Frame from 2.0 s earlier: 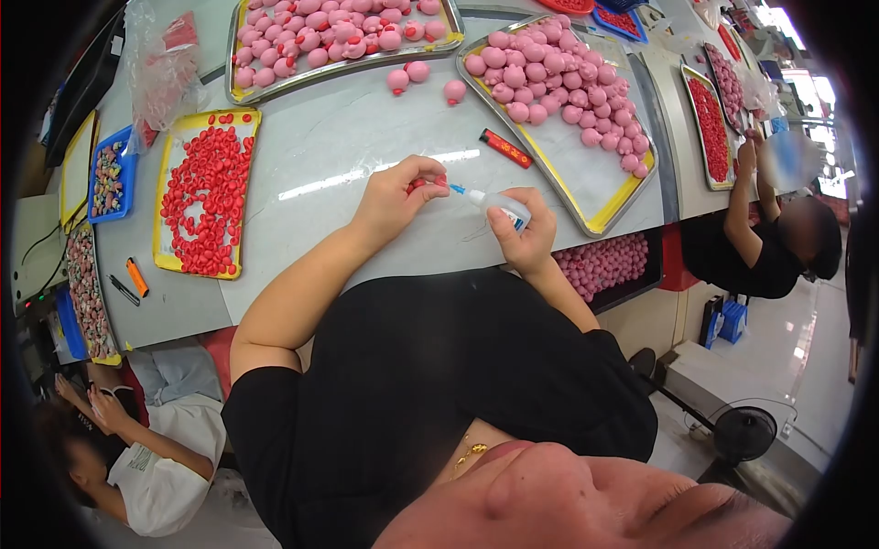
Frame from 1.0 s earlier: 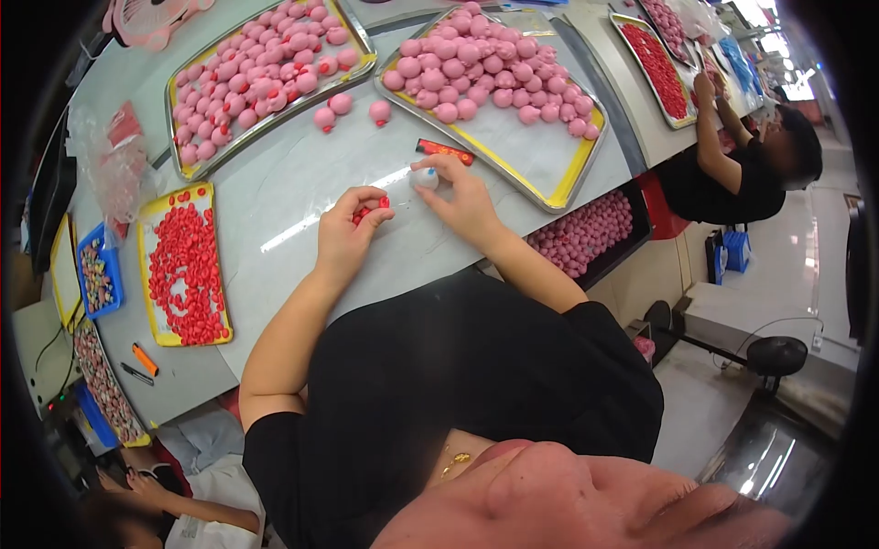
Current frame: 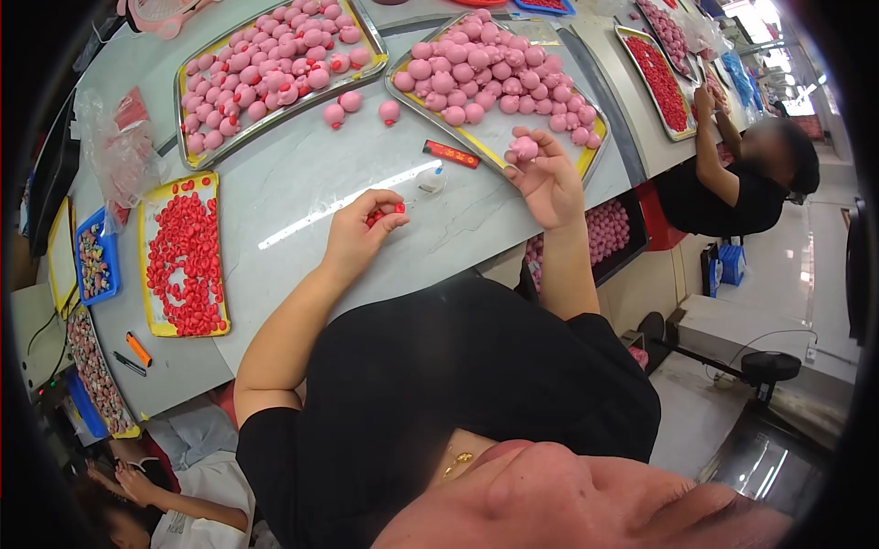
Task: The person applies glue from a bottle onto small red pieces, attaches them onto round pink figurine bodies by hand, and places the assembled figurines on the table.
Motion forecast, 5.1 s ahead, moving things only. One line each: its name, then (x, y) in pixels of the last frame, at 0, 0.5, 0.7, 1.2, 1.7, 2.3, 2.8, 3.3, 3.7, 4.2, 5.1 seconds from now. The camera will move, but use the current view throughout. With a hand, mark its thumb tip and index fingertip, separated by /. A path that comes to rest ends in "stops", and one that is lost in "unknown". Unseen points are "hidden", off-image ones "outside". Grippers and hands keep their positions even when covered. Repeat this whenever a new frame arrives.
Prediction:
glue bottle with blue nozzle: (430, 180) (430, 180) (430, 180) (430, 180) (430, 180) (430, 180) (430, 180) (437, 179) (447, 188) (451, 206) (449, 208)
round pink figurine body: (525, 148) (441, 218) (430, 217) (422, 226) (419, 226) (422, 220) (363, 113) stops
small red plastic piece: (400, 207) (409, 218) (412, 222) hidden hidden (407, 223) (358, 130) hidden hidden hidden hidden
handful of small red pieces: (374, 215) (382, 226) (385, 227) (381, 229) (381, 228) (369, 232) (360, 236) (362, 226) (364, 218) (367, 208) hidden
left hand: (404, 219)/(400, 204) (410, 230)/(410, 212) (411, 232)/(411, 215) (416, 238)/(406, 210) (416, 233)/(400, 205) (413, 237)/(405, 216) (373, 192)/(385, 189) (385, 196)/(401, 199) (386, 199)/(398, 191) (391, 204)/(389, 186) (393, 209)/(392, 190)
right hand: (540, 153)/(532, 135) (446, 238)/(448, 194) (435, 234)/(436, 204) (430, 229)/(420, 213) (432, 226)/(419, 211) (433, 234)/(425, 206) (448, 211)/(445, 195) (430, 200)/(436, 169) (441, 202)/(443, 182) (439, 214)/(455, 196) (434, 216)/(451, 201)

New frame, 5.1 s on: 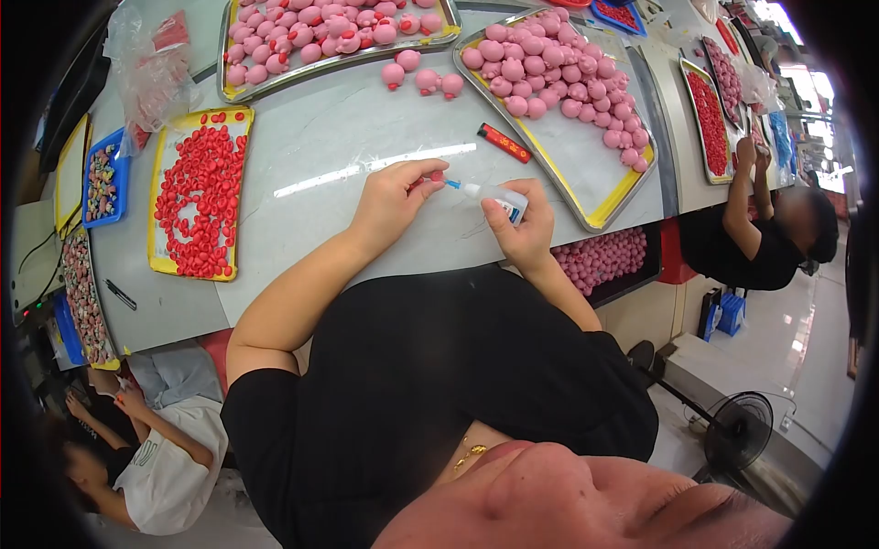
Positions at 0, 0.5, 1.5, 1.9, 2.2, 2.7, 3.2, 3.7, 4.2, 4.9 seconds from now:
glue bottle with blue nozzle: (500, 199) (505, 198) (486, 173) stops
round pink figurine body: (613, 139) (613, 139) (614, 141) (518, 206) (474, 204) (463, 214) (462, 214) (463, 211) (459, 213) (456, 196)
small red plastic piece: (437, 176) (437, 175) (441, 180) (451, 194) (453, 203) (448, 214) (448, 214) (450, 208) (447, 211) (441, 193)
left hand: (440, 186)/(443, 166) (440, 185)/(444, 165) (444, 190)/(446, 172) (451, 206)/(457, 185) (453, 215)/(461, 192) (447, 224)/(456, 187) (450, 226)/(457, 189) (453, 227)/(454, 200) (447, 224)/(448, 204) (445, 209)/(444, 193)
right hand: (483, 203)/(502, 192) (487, 203)/(505, 191) (614, 142)/(617, 126) (519, 214)/(513, 189) (480, 216)/(478, 187) (471, 222)/(464, 201) (470, 224)/(462, 202) (471, 224)/(465, 196) (467, 226)/(461, 199) (469, 218)/(464, 192)

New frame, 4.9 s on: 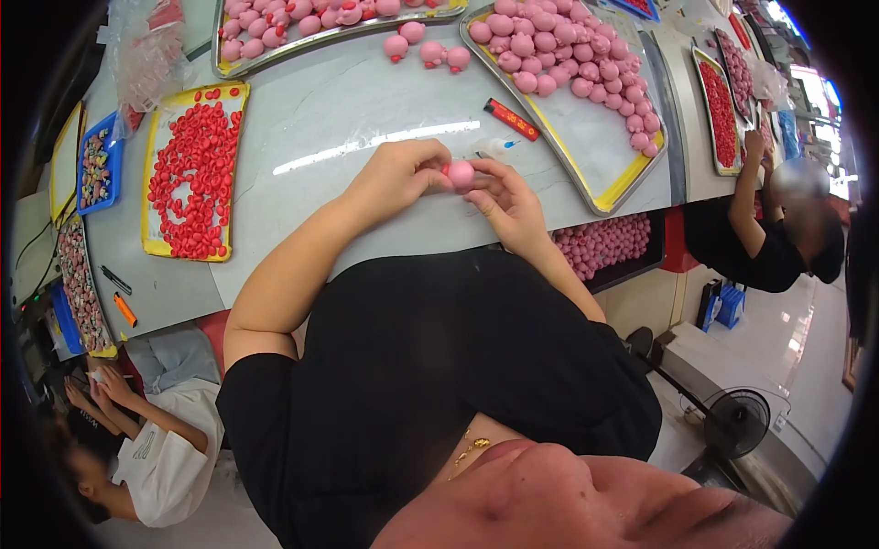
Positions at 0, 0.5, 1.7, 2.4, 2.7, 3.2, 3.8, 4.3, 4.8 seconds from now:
glue bottle with blue nozzle: (493, 148) (493, 148) (488, 161) (509, 161) (511, 169) (507, 177) (508, 179) stops
round pink figurine body: (460, 173) (383, 37) stops
handful of small red pieces: hidden (403, 136) hidden hidden (411, 153) (418, 159) stops
left hand: (449, 186)/(448, 169) (419, 134)/(421, 129) (431, 139)/(446, 137) (438, 142)/(451, 135) (444, 156)/(451, 140) (451, 162)/(456, 142) stops
right hand: (474, 196)/(469, 169) (487, 179)/(497, 166) (482, 179)/(492, 157) (507, 167)/(510, 155) (509, 169)/(515, 160) (501, 179)/(515, 171) (498, 179)/(514, 172) (503, 182)/(516, 177) (505, 183)/(518, 178)

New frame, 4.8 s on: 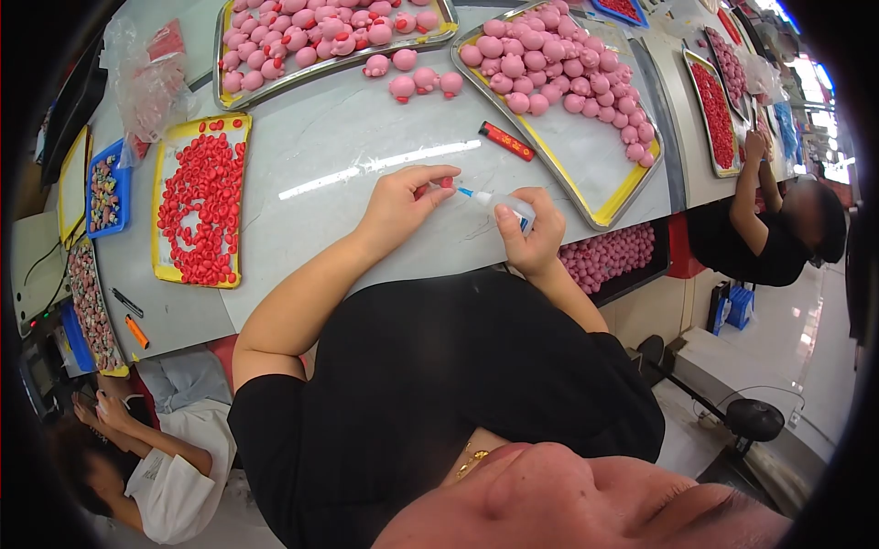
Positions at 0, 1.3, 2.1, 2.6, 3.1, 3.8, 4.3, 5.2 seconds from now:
glue bottle with blue nozzle: (507, 207) (484, 168) stops
round pink figurine body: hidden hidden hidden hidden hidden hidden (562, 134) (489, 226)
small red plastic piece: (446, 181) (440, 172) (442, 171) (441, 170) (435, 172) (439, 170) (434, 172) (458, 216)
handful of small red pieces: (420, 191) (400, 177) (403, 176) (401, 176) (400, 175) (402, 173) (402, 175) hidden
pile of pink figurine bodies: (558, 66) (572, 74) (587, 87) (585, 93) (559, 92) (577, 92) (569, 96) (569, 96)
left hand: (450, 194)/(455, 173) (432, 177)/(432, 159) (433, 175)/(434, 159) (432, 173)/(433, 154) (429, 175)/(430, 156) (434, 177)/(434, 158) (433, 176)/(436, 156) (455, 222)/(464, 197)
right hand: (500, 206)/(513, 200) (556, 47)/(569, 33) (568, 112)/(580, 95) (592, 99)/(601, 82) (527, 13)/(529, 5) (583, 117)/(585, 100) (547, 106)/(552, 80) (482, 227)/(482, 197)

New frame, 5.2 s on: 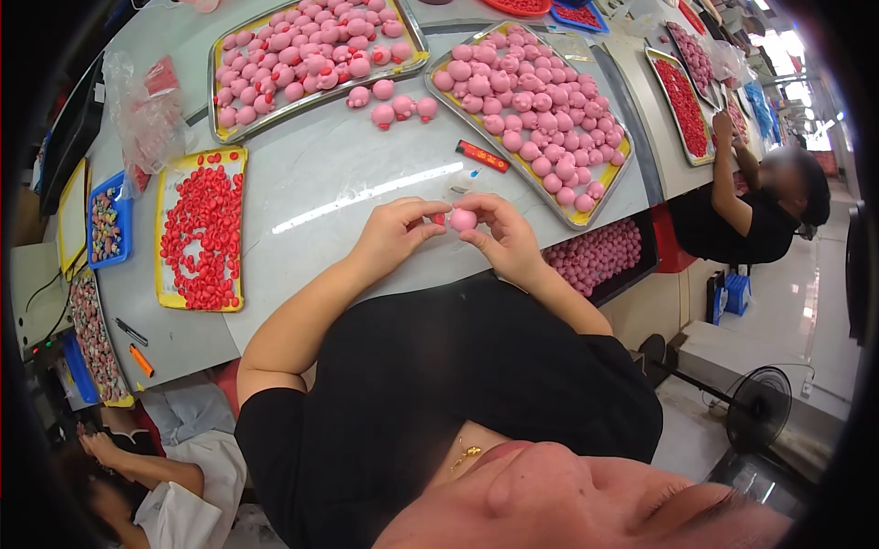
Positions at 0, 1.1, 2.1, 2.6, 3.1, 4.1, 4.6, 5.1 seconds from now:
glue bottle with blue nozzle: (463, 180) (463, 180) (463, 180) (472, 195) (471, 199) (483, 217) stops
round pink figurine body: (463, 218) (450, 215) (291, 122) stops
small red plastic piece: (438, 218) (437, 215) (286, 130) stops
handful of small red pieces: hidden (413, 218) (394, 229) (398, 236) (398, 226) (398, 206) stops
left hand: (440, 232)/(446, 209) (441, 230)/(437, 204) (407, 187)/(416, 185) (418, 195)/(436, 188) (420, 198)/(433, 192) (427, 205)/(421, 191) stops
right hand: (464, 233)/(462, 206) (454, 236)/(450, 211) (470, 204)/(482, 188) (459, 208)/(466, 188) (460, 217)/(465, 190) (476, 219)/(487, 202) (473, 223)/(483, 206) (479, 219)/(487, 204)

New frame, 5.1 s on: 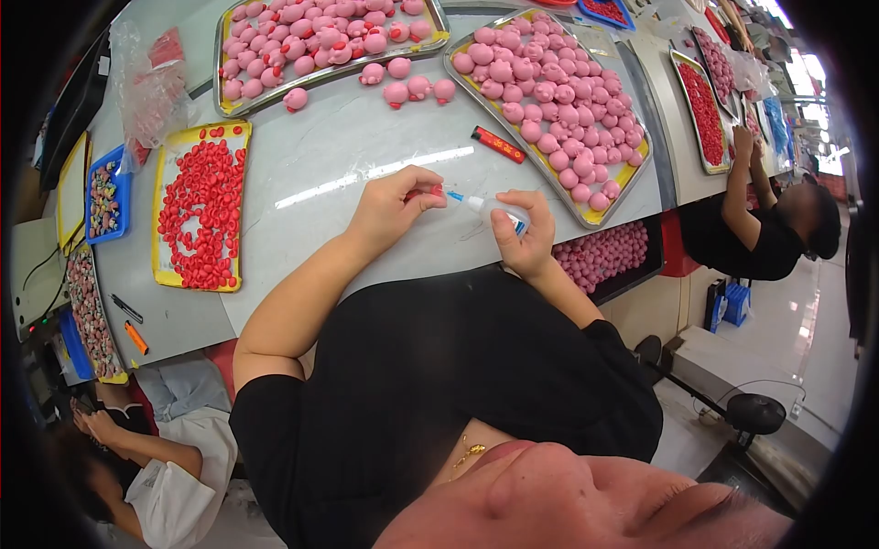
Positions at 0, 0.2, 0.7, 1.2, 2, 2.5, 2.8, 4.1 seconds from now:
glue bottle with blue nozzle: (500, 213) (500, 214) (503, 215) (485, 165) (470, 165) stops
round pink figurine body: (548, 144) (548, 144) (548, 144) (548, 144) (552, 134) (489, 202) (465, 210) (462, 211)
small red plastic piece: (437, 191) (436, 191) (437, 192) (425, 175) (436, 188) (448, 203) stops
left hand: (438, 199)/(436, 183) (436, 199)/(435, 183) (439, 201)/(436, 183) (427, 185)/(424, 169) (439, 200)/(436, 183) (451, 217)/(446, 197) (452, 222)/(450, 201) (450, 226)/(446, 205)
right hand: (493, 212)/(503, 197) (492, 215)/(502, 199) (500, 211)/(507, 198) (479, 183)/(494, 154) (538, 126)/(546, 119) (493, 208)/(492, 186) (469, 223)/(471, 195) (468, 231)/(468, 199)

